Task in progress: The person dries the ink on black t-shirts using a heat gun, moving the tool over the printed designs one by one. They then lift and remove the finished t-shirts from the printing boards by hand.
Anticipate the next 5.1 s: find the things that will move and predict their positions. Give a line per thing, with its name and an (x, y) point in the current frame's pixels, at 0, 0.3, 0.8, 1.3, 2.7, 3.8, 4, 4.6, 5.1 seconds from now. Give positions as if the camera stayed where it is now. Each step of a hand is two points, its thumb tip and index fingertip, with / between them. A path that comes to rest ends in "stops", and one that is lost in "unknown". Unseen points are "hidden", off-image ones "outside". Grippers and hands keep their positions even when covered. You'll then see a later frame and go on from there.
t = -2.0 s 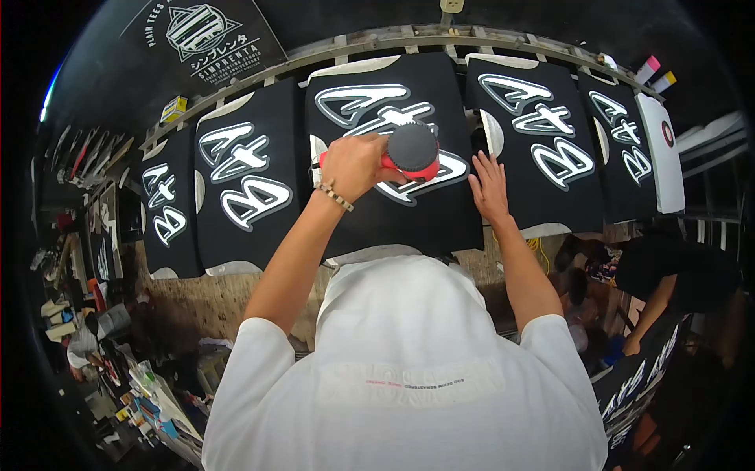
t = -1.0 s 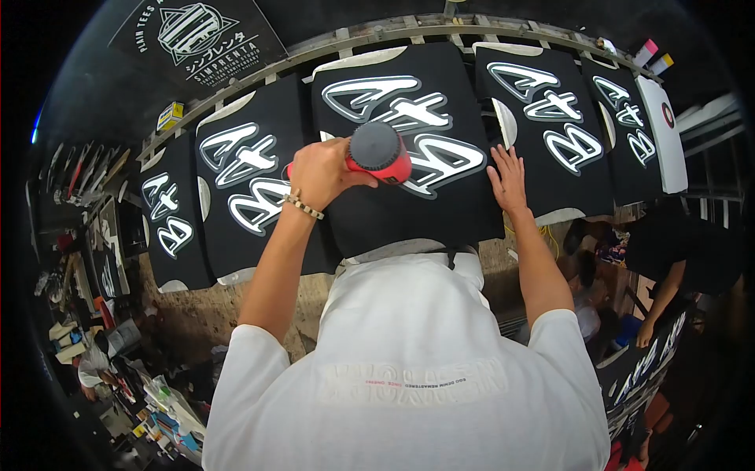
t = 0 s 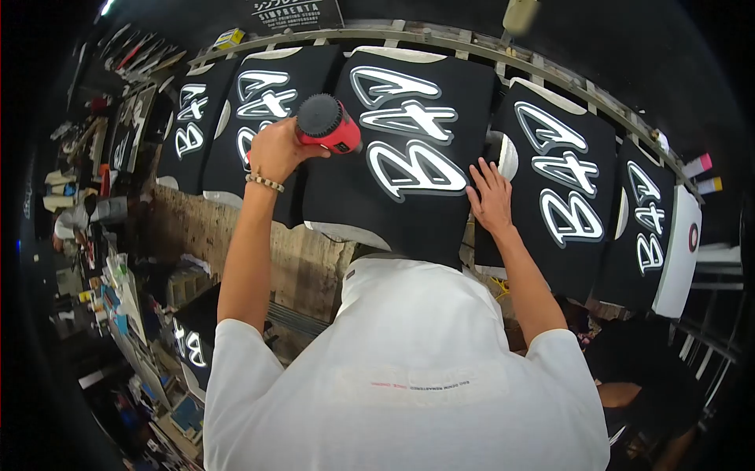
red heat gun: (329, 128) (347, 135) (324, 154) (358, 186) (497, 187) (640, 131) (618, 113) (544, 73) (532, 60)
left hand: (327, 151)/(308, 125) (347, 158)/(325, 134) (332, 177)/(302, 162) (363, 208)/(335, 189) (490, 204)/(484, 205) (635, 161)/(629, 142) (620, 136)/(605, 113) (549, 94)/(521, 68) (539, 82)/(510, 62)
right hand: (470, 186)/(473, 164) (470, 189)/(471, 167) (470, 189)/(471, 167) (470, 188)/(471, 167) (495, 282)/(497, 277) (609, 239)/(611, 234) (616, 234)/(619, 225) (609, 230)/(616, 218) (610, 229)/(615, 219)

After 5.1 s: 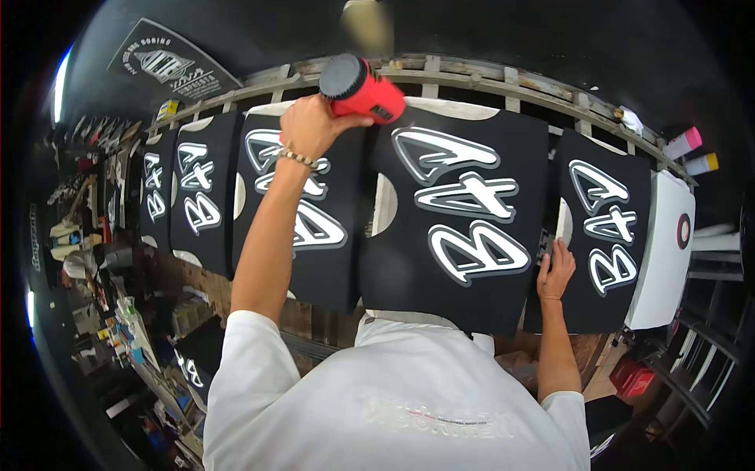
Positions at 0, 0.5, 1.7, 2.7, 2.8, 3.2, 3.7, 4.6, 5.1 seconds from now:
red heat gun: (360, 94) (232, 167) (381, 103) (393, 97) (378, 96) (393, 96) (441, 101) (507, 129) (434, 105)
left hand: (370, 121)/(335, 109) (234, 185)/(242, 181) (381, 129)/(351, 108) (395, 125)/(360, 106) (382, 122)/(349, 103) (394, 122)/(358, 103) (440, 126)/(410, 99) (498, 151)/(479, 119) (430, 130)/(403, 101)
right hand: (545, 252)/(553, 239) (329, 186)/(326, 160) (545, 257)/(557, 240) stops

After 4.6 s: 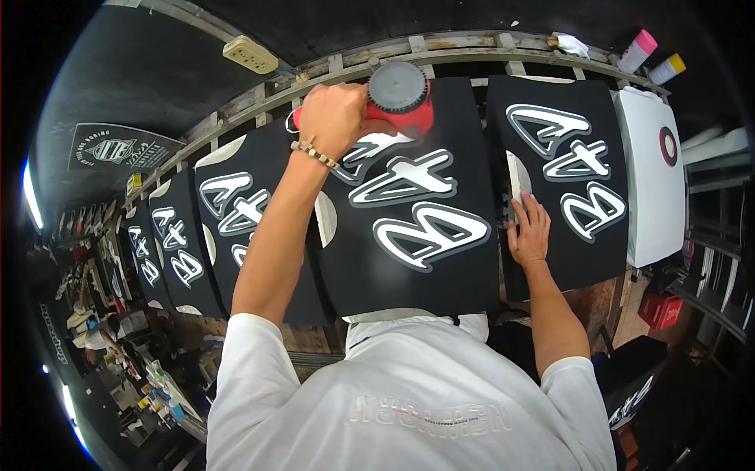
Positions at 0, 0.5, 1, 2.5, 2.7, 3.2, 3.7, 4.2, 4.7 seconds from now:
red heat gun: (395, 104) (317, 111) (301, 140) (350, 129) (332, 143) (304, 172) (342, 128) (296, 152) (312, 176)
left hand: (393, 130)/(362, 106) (321, 136)/(289, 119) (303, 165)/(280, 144) (343, 156)/(311, 134) (325, 168)/(295, 147) (303, 200)/(279, 178) (340, 151)/(307, 140) (300, 178)/(274, 162) (315, 200)/(286, 183)

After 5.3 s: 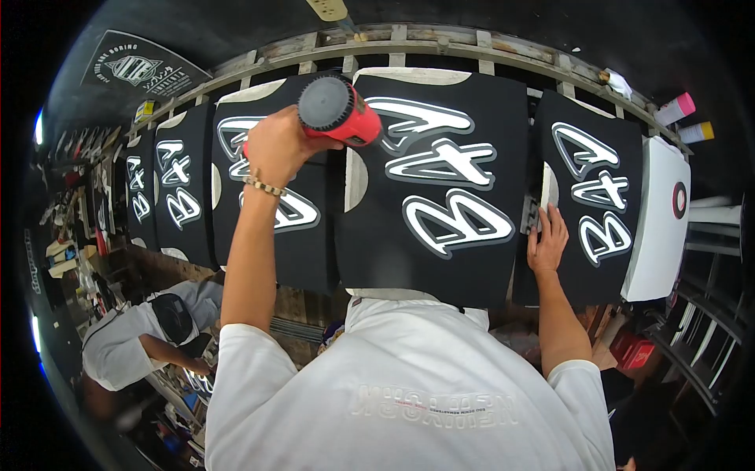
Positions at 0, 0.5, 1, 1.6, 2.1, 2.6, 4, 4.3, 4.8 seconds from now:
red heat gun: (337, 115) (316, 88) (324, 70) (341, 61) (321, 74) (326, 110) (355, 73) (415, 72) (463, 97)
left hand: (338, 143)/(311, 120) (321, 112)/(292, 98) (326, 96)/(298, 81) (341, 88)/(311, 71) (325, 104)/(294, 87) (336, 142)/(299, 125) (360, 100)/(326, 83) (419, 102)/(384, 80) (461, 124)/(432, 97)

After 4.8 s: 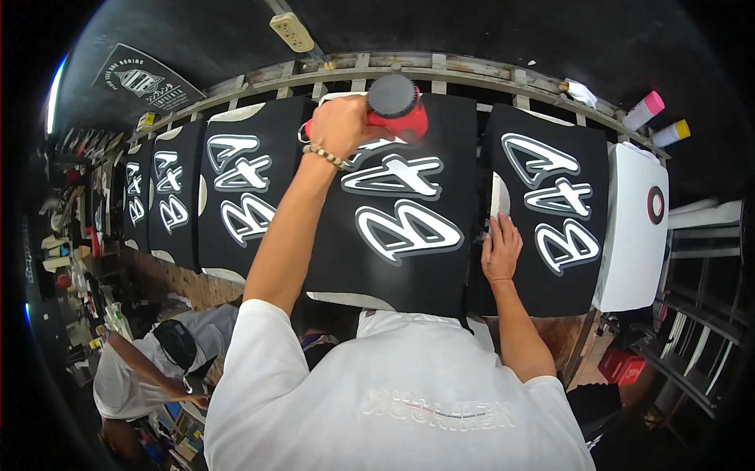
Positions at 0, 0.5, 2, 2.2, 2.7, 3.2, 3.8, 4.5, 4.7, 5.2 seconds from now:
red heat gun: (393, 112) (313, 140) (377, 145) (402, 144) (446, 138) (399, 158) (443, 178) (396, 183) (401, 170) (357, 190)
left hand: (391, 136)/(366, 114) (317, 169)/(291, 150) (381, 171)/(348, 154) (405, 172)/(375, 154) (447, 164)/(416, 143) (401, 186)/(368, 168) (444, 204)/(415, 181) (403, 211)/(370, 196) (405, 198)/(377, 178) (358, 218)/(328, 197)
right hand: (488, 233)/(492, 215) (487, 234)/(491, 218) (485, 237)/(491, 225) (490, 235)/(492, 225) (491, 234)/(491, 226) (491, 234)/(491, 225) (491, 235)/(490, 226) (489, 236)/(489, 225) (489, 235)/(490, 225) (477, 215)/(480, 207)

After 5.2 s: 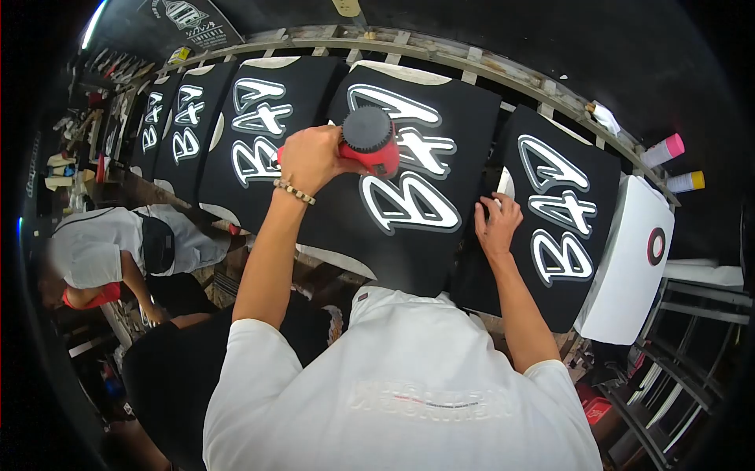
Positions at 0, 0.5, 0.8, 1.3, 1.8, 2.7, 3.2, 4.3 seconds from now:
red heat gun: (369, 144) (396, 126) (358, 120) (307, 119) (358, 109) (309, 131) (311, 133) (440, 113)
left hand: (363, 171)/(340, 144) (386, 147)/(370, 122) (353, 144)/(335, 119) (307, 142)/(287, 126) (358, 132)/(334, 114) (312, 157)/(285, 146) (315, 157)/(288, 144) (433, 132)/(414, 109)
right hand: (480, 203)/(484, 196) (449, 153)/(458, 131) (447, 152)/(454, 131) (446, 154)/(453, 133) (446, 156)/(453, 133) (446, 159)/(452, 136) (447, 163)/(454, 139) (448, 214)/(456, 194)

